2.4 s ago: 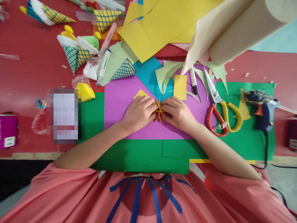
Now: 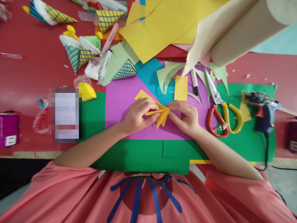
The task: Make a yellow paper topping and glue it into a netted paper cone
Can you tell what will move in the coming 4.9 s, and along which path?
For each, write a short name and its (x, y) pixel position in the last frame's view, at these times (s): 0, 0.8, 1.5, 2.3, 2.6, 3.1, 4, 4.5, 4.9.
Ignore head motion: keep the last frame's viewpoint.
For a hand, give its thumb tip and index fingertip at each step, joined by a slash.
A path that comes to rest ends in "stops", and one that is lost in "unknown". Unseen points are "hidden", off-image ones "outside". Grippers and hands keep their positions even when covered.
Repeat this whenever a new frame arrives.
folded yellow paper: (161, 113) (158, 106) (158, 106) (159, 105) (160, 105) (157, 107) (155, 116) (156, 114) (157, 110)
left hand: (159, 113)/(157, 113) (156, 108)/(156, 108) (162, 125)/(157, 87) (157, 107)/(155, 88) (160, 112)/(155, 91) (160, 111)/(154, 110) (157, 102)/(157, 105) (159, 104)/(158, 106) (162, 117)/(161, 107)
right hand: (167, 113)/(164, 113) (167, 107)/(167, 102) (167, 105)/(168, 105) (166, 107)/(169, 98) (164, 109)/(166, 108) (163, 111)/(163, 112) (163, 119)/(161, 106) (159, 119)/(158, 117) (160, 113)/(163, 111)

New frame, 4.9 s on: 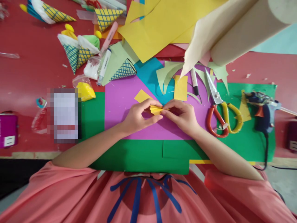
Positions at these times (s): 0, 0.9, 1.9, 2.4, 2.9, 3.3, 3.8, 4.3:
left hand: (162, 117)/(161, 107) (159, 113)/(159, 109) (158, 114)/(161, 111) (159, 115)/(160, 109) (159, 112)/(163, 106) stops
right hand: (159, 113)/(163, 111) (160, 114)/(162, 112) (163, 114)/(163, 111) (164, 111)/(164, 111) (167, 108)/(167, 105) (163, 109)/(167, 111) (161, 112)/(167, 111) (157, 117)/(162, 119)

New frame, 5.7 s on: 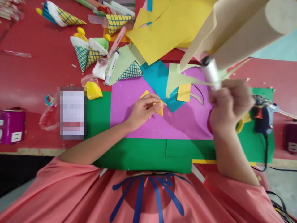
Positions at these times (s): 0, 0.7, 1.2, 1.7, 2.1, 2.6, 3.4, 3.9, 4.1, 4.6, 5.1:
folded yellow paper: (160, 104) (159, 102) (160, 104) (159, 103) (162, 109) (163, 113) (163, 118) (164, 118) (165, 117) (164, 113) (165, 111)
white marker with black cap: hidden (178, 95) (209, 75) (165, 107) (168, 111) (167, 114) (166, 114) (166, 113) (167, 111) (168, 107) (166, 107)
left hand: (163, 102)/(162, 106) (161, 101)/(161, 98) (161, 102)/(162, 91) (165, 108)/(165, 94) (163, 104)/(162, 106) (165, 108)/(165, 110) (163, 116)/(166, 113) (165, 115)/(171, 112) (165, 116)/(170, 111) (165, 110)/(165, 107) (164, 110)/(167, 107)

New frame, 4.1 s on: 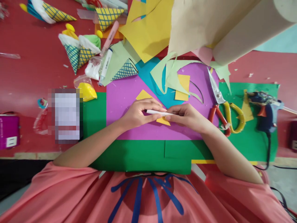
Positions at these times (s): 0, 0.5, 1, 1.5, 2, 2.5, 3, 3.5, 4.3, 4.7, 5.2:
folded yellow paper: (162, 118) (161, 114) (162, 112) (164, 111) (162, 112) (162, 113) (163, 112) (163, 113) (161, 111) (160, 106) (160, 109)
white marker with black cap: (163, 113) (164, 109) (162, 109) (163, 111) (164, 112) (164, 113) (163, 112) (164, 112) (164, 111) (182, 91) (190, 88)
left hand: (163, 116)/(167, 112) (162, 111)/(163, 107) (161, 111)/(164, 108) (163, 116)/(166, 108) (162, 116)/(163, 109) (164, 116)/(163, 113) (162, 113)/(161, 113) (162, 117)/(161, 118) (161, 114)/(163, 109) (159, 111)/(158, 99) (159, 114)/(162, 104)
right hand: (163, 117)/(165, 122) (166, 117)/(165, 106) (166, 115)/(163, 114) (169, 112)/(171, 114) (163, 116)/(163, 109) (164, 113)/(164, 115) (164, 114)/(163, 112) (164, 115)/(161, 115) (163, 112)/(161, 114) (189, 93)/(182, 100) (162, 115)/(160, 112)

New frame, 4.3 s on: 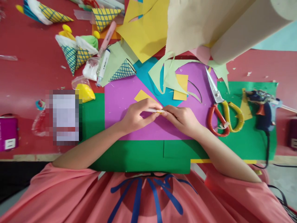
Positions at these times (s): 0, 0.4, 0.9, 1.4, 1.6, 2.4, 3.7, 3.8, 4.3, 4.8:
white marker with black cap: (162, 111) (180, 91) (187, 88) stops
left hand: (159, 115)/(161, 109) (157, 111)/(156, 100) (158, 114)/(160, 104) (155, 107)/(155, 98) (159, 110)/(157, 105) (159, 111)/(160, 109) (158, 114)/(160, 111) (159, 115)/(161, 112) (158, 114)/(159, 109) (157, 117)/(158, 111)
right hand: (161, 112)/(160, 114) (186, 93)/(180, 100) (161, 115)/(159, 112) (161, 117)/(161, 118) (161, 117)/(161, 118) (161, 116)/(159, 117) (160, 116)/(162, 116) (160, 116)/(162, 116) (160, 116)/(162, 116) (163, 113)/(165, 113)

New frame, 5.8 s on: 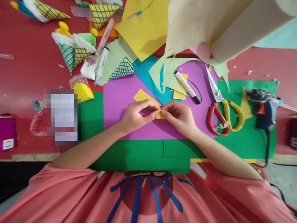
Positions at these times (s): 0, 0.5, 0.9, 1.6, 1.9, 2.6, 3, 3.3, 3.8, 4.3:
left hand: (159, 112)/(158, 111) (158, 112)/(160, 113) (157, 112)/(158, 112) (155, 119)/(160, 118) (159, 117)/(159, 116) (157, 118)/(158, 118) (155, 120)/(159, 118) (159, 115)/(158, 116) (161, 115)/(158, 112) (161, 114)/(157, 112)
right hand: (160, 111)/(162, 112) (160, 112)/(162, 114) (159, 113)/(161, 114) (162, 113)/(164, 113) (162, 114)/(164, 112) (160, 117)/(163, 114) (160, 118)/(162, 115) (159, 118)/(163, 113) (160, 115)/(160, 113) (160, 113)/(160, 109)

